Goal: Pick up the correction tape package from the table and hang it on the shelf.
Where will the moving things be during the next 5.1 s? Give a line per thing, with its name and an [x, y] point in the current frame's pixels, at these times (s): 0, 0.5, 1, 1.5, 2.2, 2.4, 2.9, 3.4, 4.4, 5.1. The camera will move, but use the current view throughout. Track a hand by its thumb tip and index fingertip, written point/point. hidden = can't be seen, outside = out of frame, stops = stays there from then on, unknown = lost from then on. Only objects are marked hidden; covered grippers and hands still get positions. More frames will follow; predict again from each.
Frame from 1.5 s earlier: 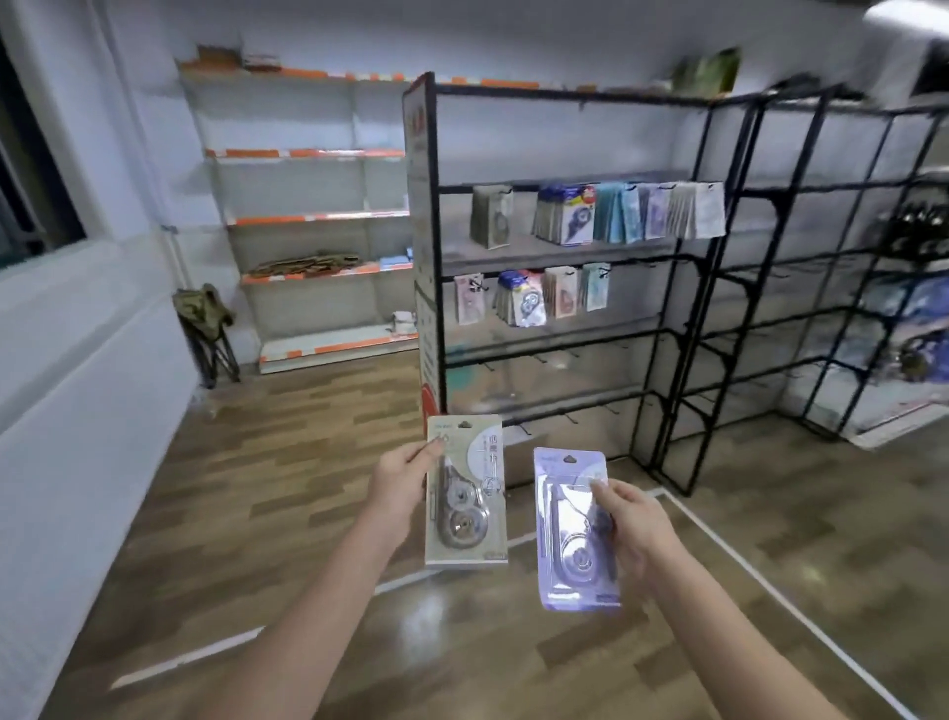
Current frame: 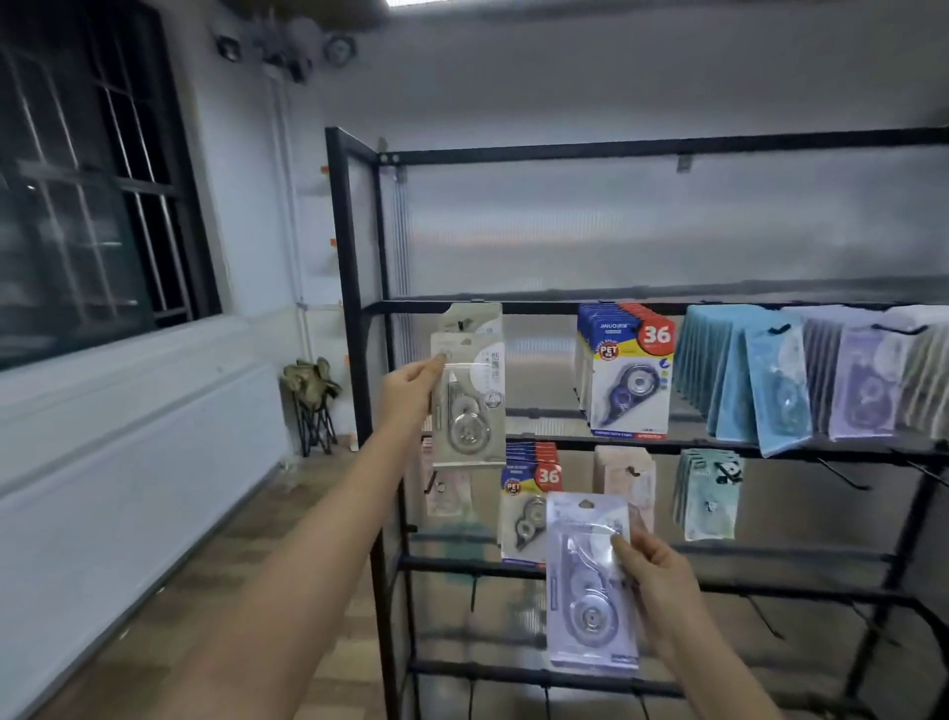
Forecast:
gray-beige correction tape package: [467, 399] [467, 380] [466, 368] stops
purple correction tape package: [590, 582] [585, 592] [613, 600] [722, 554] outside [913, 394] [874, 381] stops
left hand: [446, 359]/[451, 371] [443, 341]/[442, 352] [446, 388]/[434, 402] [617, 500]/[612, 489] [840, 487]/[810, 478] [822, 487]/[794, 477] [785, 512]/[757, 502] [601, 593]/[573, 559] unknown
right hand: [606, 544]/[597, 533] [600, 557]/[591, 551] [631, 564]/[622, 561] [749, 526]/[739, 520] outside [946, 361]/[930, 360] [914, 372]/[913, 369] [688, 567]/[686, 556] unknown

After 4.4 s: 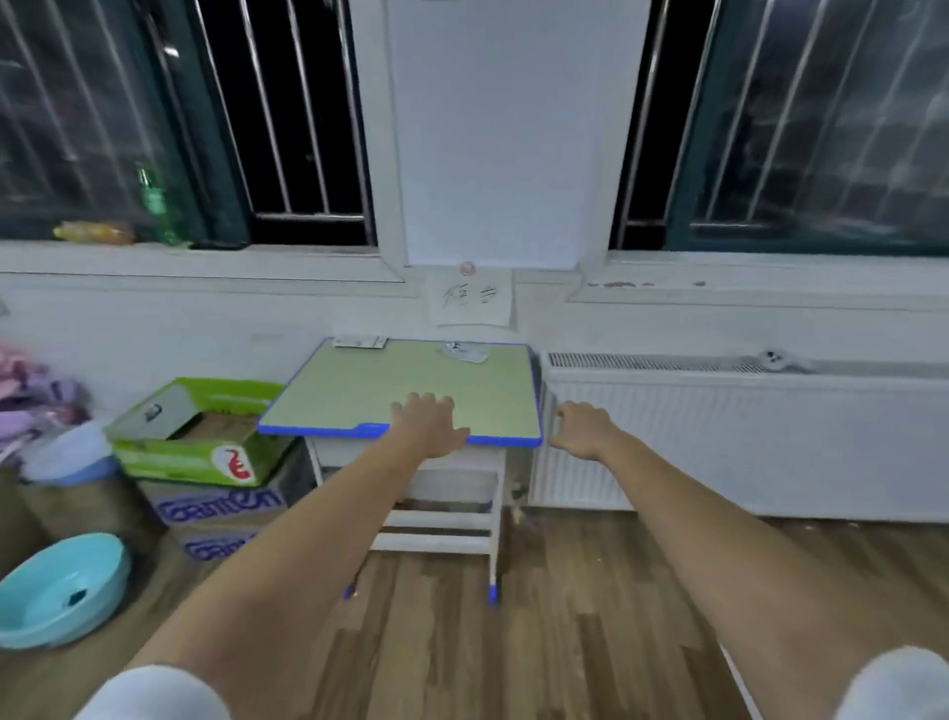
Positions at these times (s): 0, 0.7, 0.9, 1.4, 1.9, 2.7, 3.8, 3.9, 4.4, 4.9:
pink panda correction tape package: [360, 341] [360, 341] [360, 341] [360, 344] [380, 312] [548, 442] hidden hidden hidden hidden
teal panda correction tape package: [464, 352] [464, 352] [464, 352] [462, 358] [444, 328] [532, 480] hidden hidden hidden hidden
left hand: [468, 430]/[445, 406] [357, 347]/[349, 340] [356, 342]/[352, 333] [352, 352]/[356, 339] [374, 307]/[376, 316] [550, 412]/[575, 423] unknown
right hand: [545, 438]/[558, 416] [453, 353]/[463, 348] [460, 348]/[466, 347] [454, 361]/[481, 351] [435, 325]/[446, 337] [518, 497]/[546, 498] unknown

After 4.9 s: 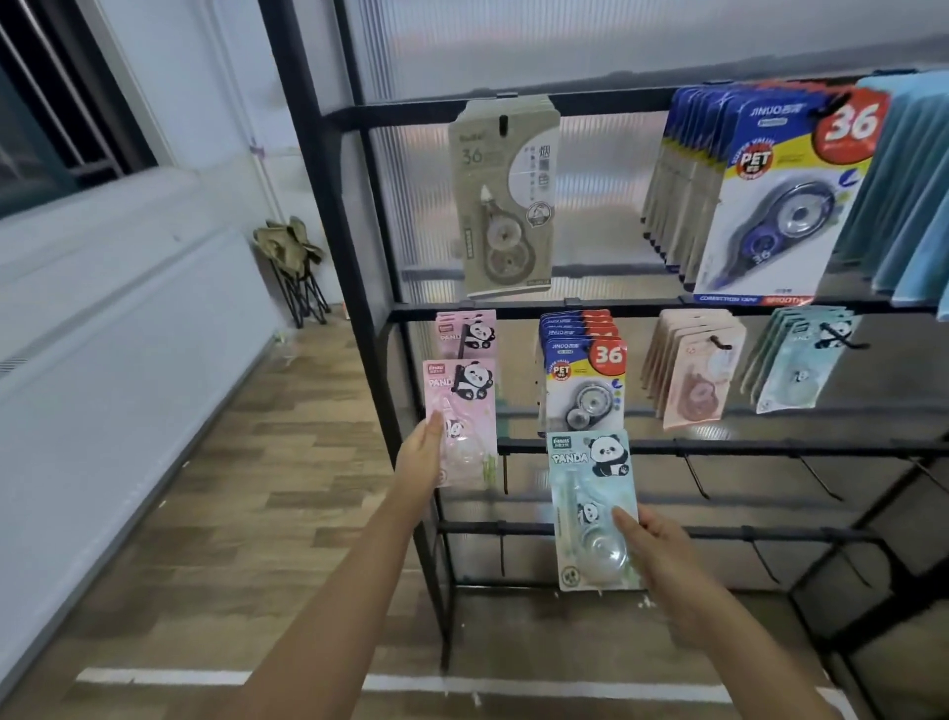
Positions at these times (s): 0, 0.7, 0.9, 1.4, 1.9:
pink panda correction tape package: [461, 423] [471, 365] stops
teal panda correction tape package: [595, 511] [666, 513] [722, 509] [897, 436] [864, 395]
left hand: [440, 414]/[461, 424] [491, 460]/[488, 459] [570, 507]/[560, 506] [746, 488]/[719, 475] [750, 481]/[725, 473]
right hand: [610, 512]/[592, 514] [681, 521]/[662, 523] [734, 518]/[716, 522] [898, 440]/[872, 437] [869, 400]/[845, 400]

